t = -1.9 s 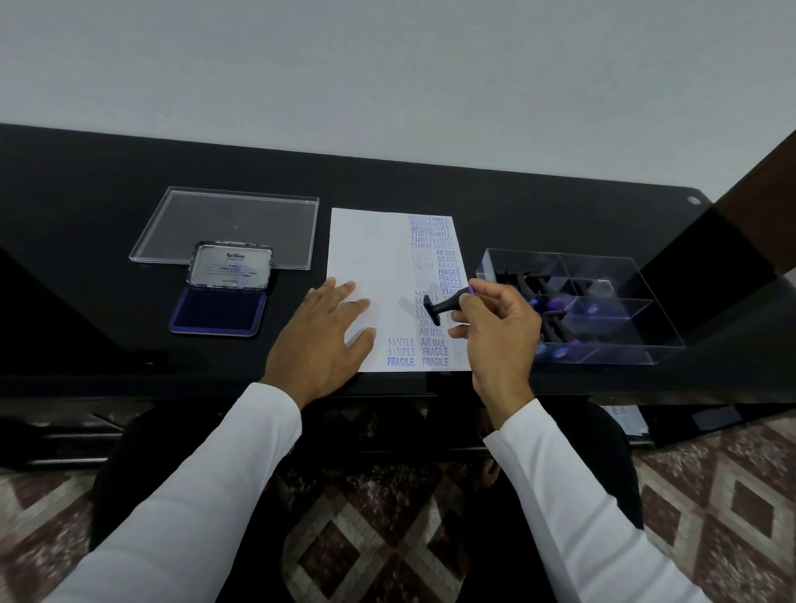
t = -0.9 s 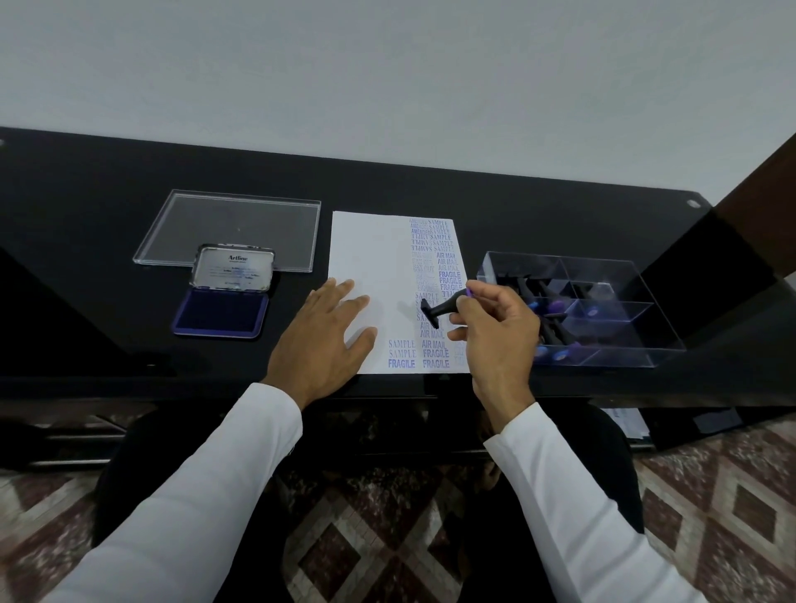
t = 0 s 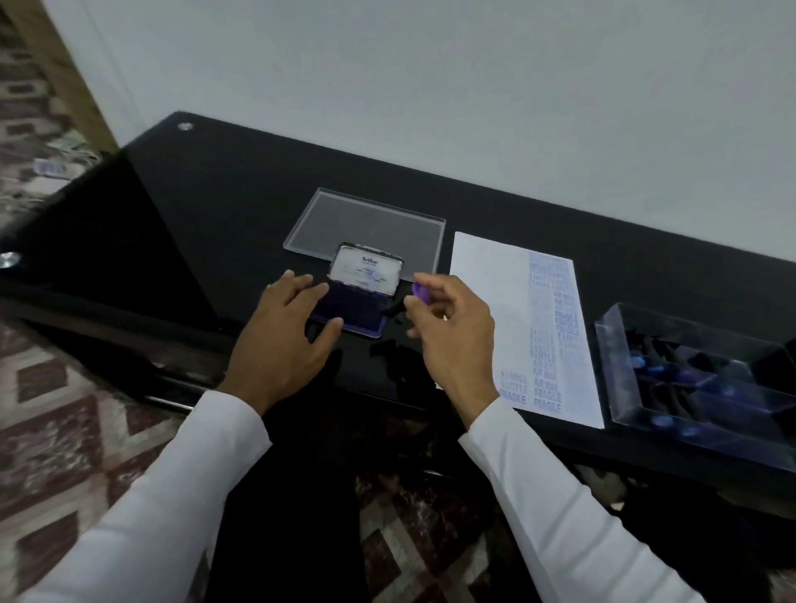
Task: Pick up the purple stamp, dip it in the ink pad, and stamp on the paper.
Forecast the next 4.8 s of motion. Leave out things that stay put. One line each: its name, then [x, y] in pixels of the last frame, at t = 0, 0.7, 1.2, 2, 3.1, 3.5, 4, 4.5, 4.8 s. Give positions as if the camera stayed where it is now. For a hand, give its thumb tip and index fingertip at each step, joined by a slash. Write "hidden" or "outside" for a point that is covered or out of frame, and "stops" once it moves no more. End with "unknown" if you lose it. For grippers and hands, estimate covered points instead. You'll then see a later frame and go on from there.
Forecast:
purple-topped black stamp: [409, 300] [354, 290] [348, 288] stops
left hand: [337, 321]/[321, 286] [313, 324]/[299, 292] stops
right hand: [412, 297]/[416, 277] [351, 288]/[352, 267] [345, 284]/[348, 262] [346, 283]/[350, 262] [344, 291]/[347, 271] [346, 286]/[349, 264] [346, 298]/[350, 284] [346, 288]/[350, 265] [345, 297]/[348, 281]

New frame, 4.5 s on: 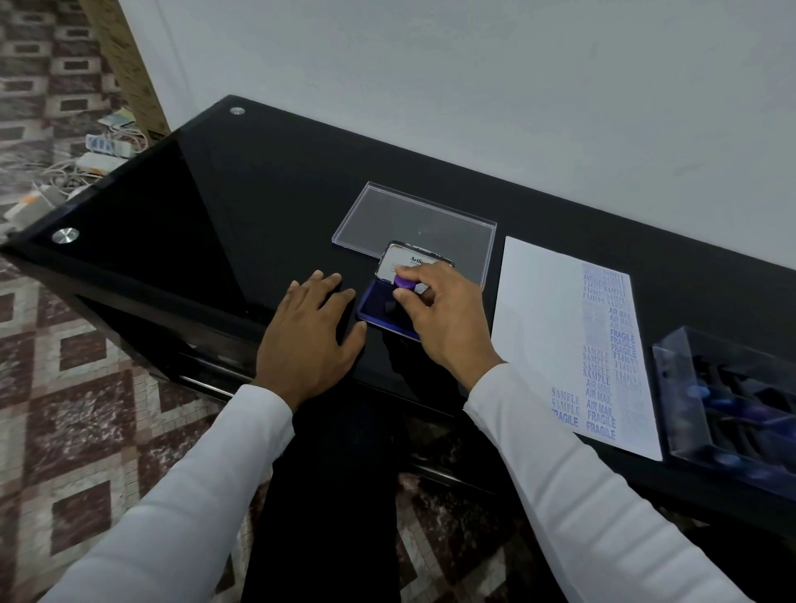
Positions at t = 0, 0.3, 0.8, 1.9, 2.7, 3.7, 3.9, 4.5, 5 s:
purple-topped black stamp: [400, 292] [403, 296] [400, 290] [405, 294] [571, 348] [593, 375] stops
left hand: [361, 323]/[348, 289] [361, 323]/[348, 291] [360, 323]/[347, 292] [361, 321]/[349, 288] [518, 351]/[507, 308] [541, 366]/[535, 333] stops
right hand: [399, 290]/[404, 266] [398, 299]/[402, 283] [400, 288]/[405, 264] [403, 292]/[409, 266] [571, 345]/[580, 318] [592, 370]/[597, 346] [590, 370]/[595, 346] [586, 372]/[593, 349] [585, 375]/[591, 357]

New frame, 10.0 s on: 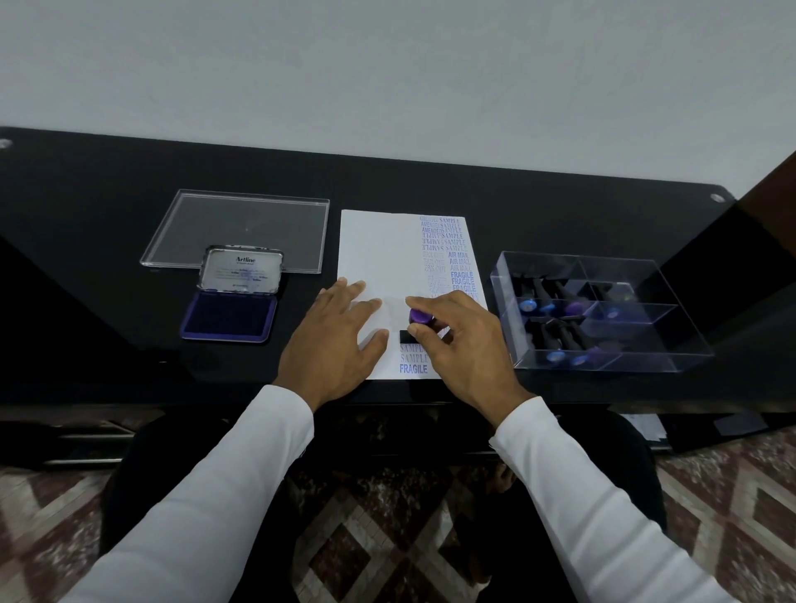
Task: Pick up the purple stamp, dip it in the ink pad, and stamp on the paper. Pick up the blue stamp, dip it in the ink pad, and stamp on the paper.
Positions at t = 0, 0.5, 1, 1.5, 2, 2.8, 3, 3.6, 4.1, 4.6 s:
purple-topped black stamp: [418, 324] [440, 309] [446, 311] [454, 311] [552, 303] [667, 332] [663, 337] [642, 333] hidden hidden
left hand: [385, 326]/[377, 294] [385, 326]/[378, 294] [384, 325]/[377, 293] [383, 326]/[376, 297] [460, 321]/[456, 286] [618, 331]/[613, 292] [620, 332]/[615, 299] stops
right hand: [415, 322]/[414, 294] [440, 300]/[446, 274] [456, 300]/[460, 281] [467, 299]/[470, 281] [568, 295]/[576, 278] [689, 333]/[698, 318] [677, 338]/[688, 326] [660, 334]/[672, 318] [652, 325]/[662, 318] [649, 322]/[652, 309]

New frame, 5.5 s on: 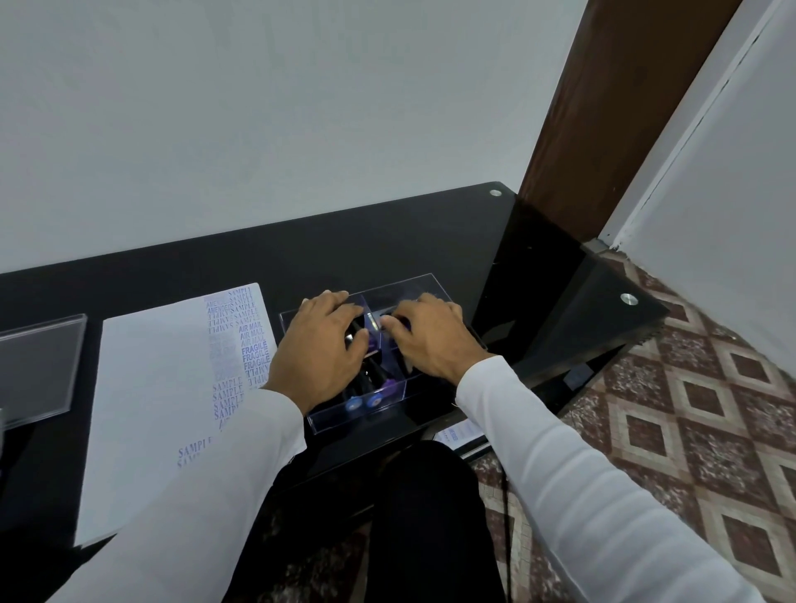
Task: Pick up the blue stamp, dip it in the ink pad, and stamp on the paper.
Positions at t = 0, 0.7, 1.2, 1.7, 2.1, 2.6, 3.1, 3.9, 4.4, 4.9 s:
blue-topped black stamp: hidden [405, 309] [338, 305] [104, 380] outside outside outside stops
left hand: [363, 328]/[358, 305] [364, 328]/[359, 305] [286, 351]/[276, 325] [33, 444]/[19, 408] outside outside outside outside outside outside
right hand: [387, 314]/[395, 326] [419, 313]/[408, 299] [341, 307]/[335, 289] [99, 388]/[87, 367] outside outside outside outside outside outside

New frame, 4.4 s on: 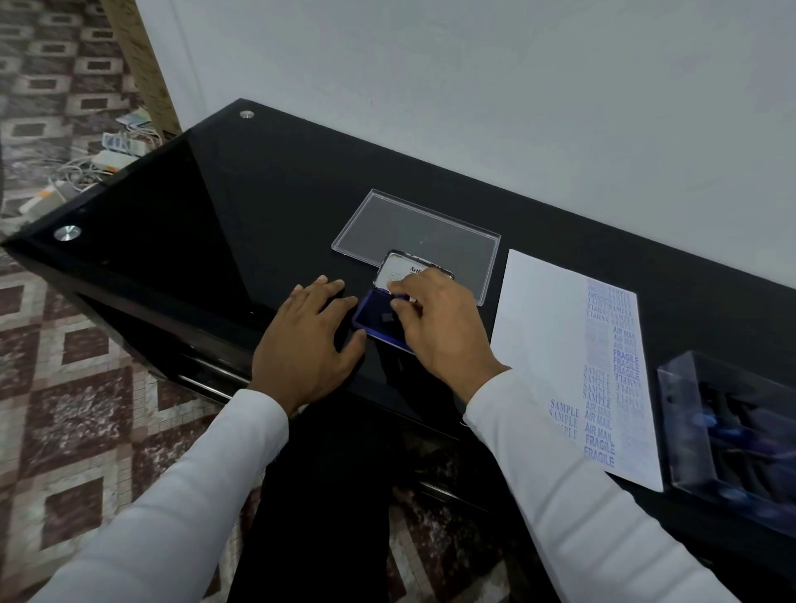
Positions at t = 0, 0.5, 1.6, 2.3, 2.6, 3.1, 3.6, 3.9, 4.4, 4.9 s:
right hand: [398, 297]/[393, 282] [398, 302]/[395, 290] [401, 299]/[395, 285] [397, 307]/[396, 294] [401, 299]/[394, 284] [397, 313]/[400, 299] [402, 300]/[396, 284] [399, 309]/[399, 295] [401, 300]/[399, 284] [397, 306]/[398, 290]

